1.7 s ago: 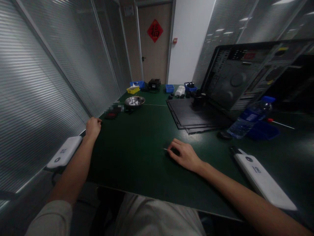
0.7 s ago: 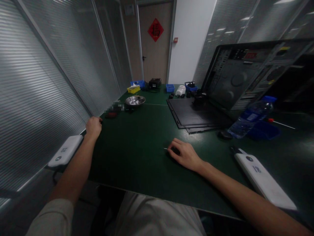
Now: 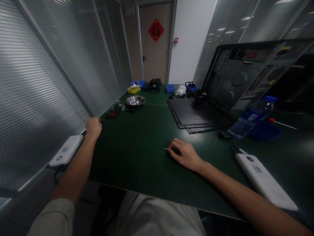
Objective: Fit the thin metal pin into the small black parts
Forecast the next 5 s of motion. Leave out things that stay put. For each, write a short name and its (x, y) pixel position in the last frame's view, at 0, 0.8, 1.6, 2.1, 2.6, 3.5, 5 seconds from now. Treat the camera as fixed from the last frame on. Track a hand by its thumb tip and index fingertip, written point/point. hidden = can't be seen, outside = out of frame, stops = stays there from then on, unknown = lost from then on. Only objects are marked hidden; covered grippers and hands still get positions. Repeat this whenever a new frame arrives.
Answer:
small black part: (101, 120) (158, 146) (159, 146) (159, 147) (159, 148) (160, 146) hidden
left hand: (100, 123)/(101, 122) (161, 150)/(162, 149) (160, 149)/(163, 147) (162, 151)/(164, 148) (162, 152)/(163, 149) (159, 143)/(162, 143) (131, 126)/(133, 124)

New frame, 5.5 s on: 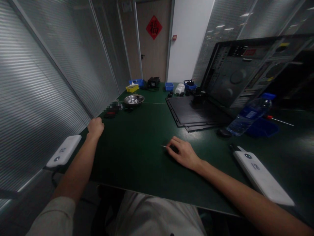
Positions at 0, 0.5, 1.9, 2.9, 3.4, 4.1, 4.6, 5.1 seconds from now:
left hand: (102, 124)/(101, 123) (100, 124)/(100, 123) (96, 122)/(95, 121) (97, 124)/(96, 124) unknown

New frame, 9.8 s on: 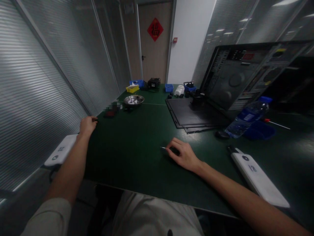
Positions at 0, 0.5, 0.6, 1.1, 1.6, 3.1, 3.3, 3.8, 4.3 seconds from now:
left hand: (97, 122)/(97, 119) (96, 122)/(95, 120) (95, 122)/(95, 120) (92, 122)/(93, 121) (93, 122)/(94, 122) (94, 122)/(94, 122) (118, 123)/(120, 123) (161, 148)/(164, 142) (161, 149)/(164, 147)

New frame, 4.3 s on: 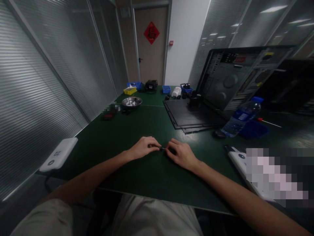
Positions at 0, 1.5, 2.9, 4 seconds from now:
left hand: (160, 150)/(163, 148) (161, 152)/(162, 148) (157, 145)/(163, 144) (121, 126)/(123, 124)

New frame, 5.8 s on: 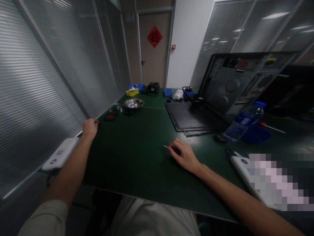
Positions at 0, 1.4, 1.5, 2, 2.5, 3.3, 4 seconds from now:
small black part: (97, 122) (153, 144) (159, 150) stops
left hand: (98, 124)/(99, 123) (153, 145)/(154, 143) (161, 153)/(161, 150) (161, 154)/(163, 150) stops
right hand: (170, 148)/(170, 149) (168, 149)/(169, 151) (169, 150)/(169, 151) (169, 153)/(170, 154) (168, 153)/(168, 154) (165, 154)/(165, 155) (166, 152)/(165, 153)

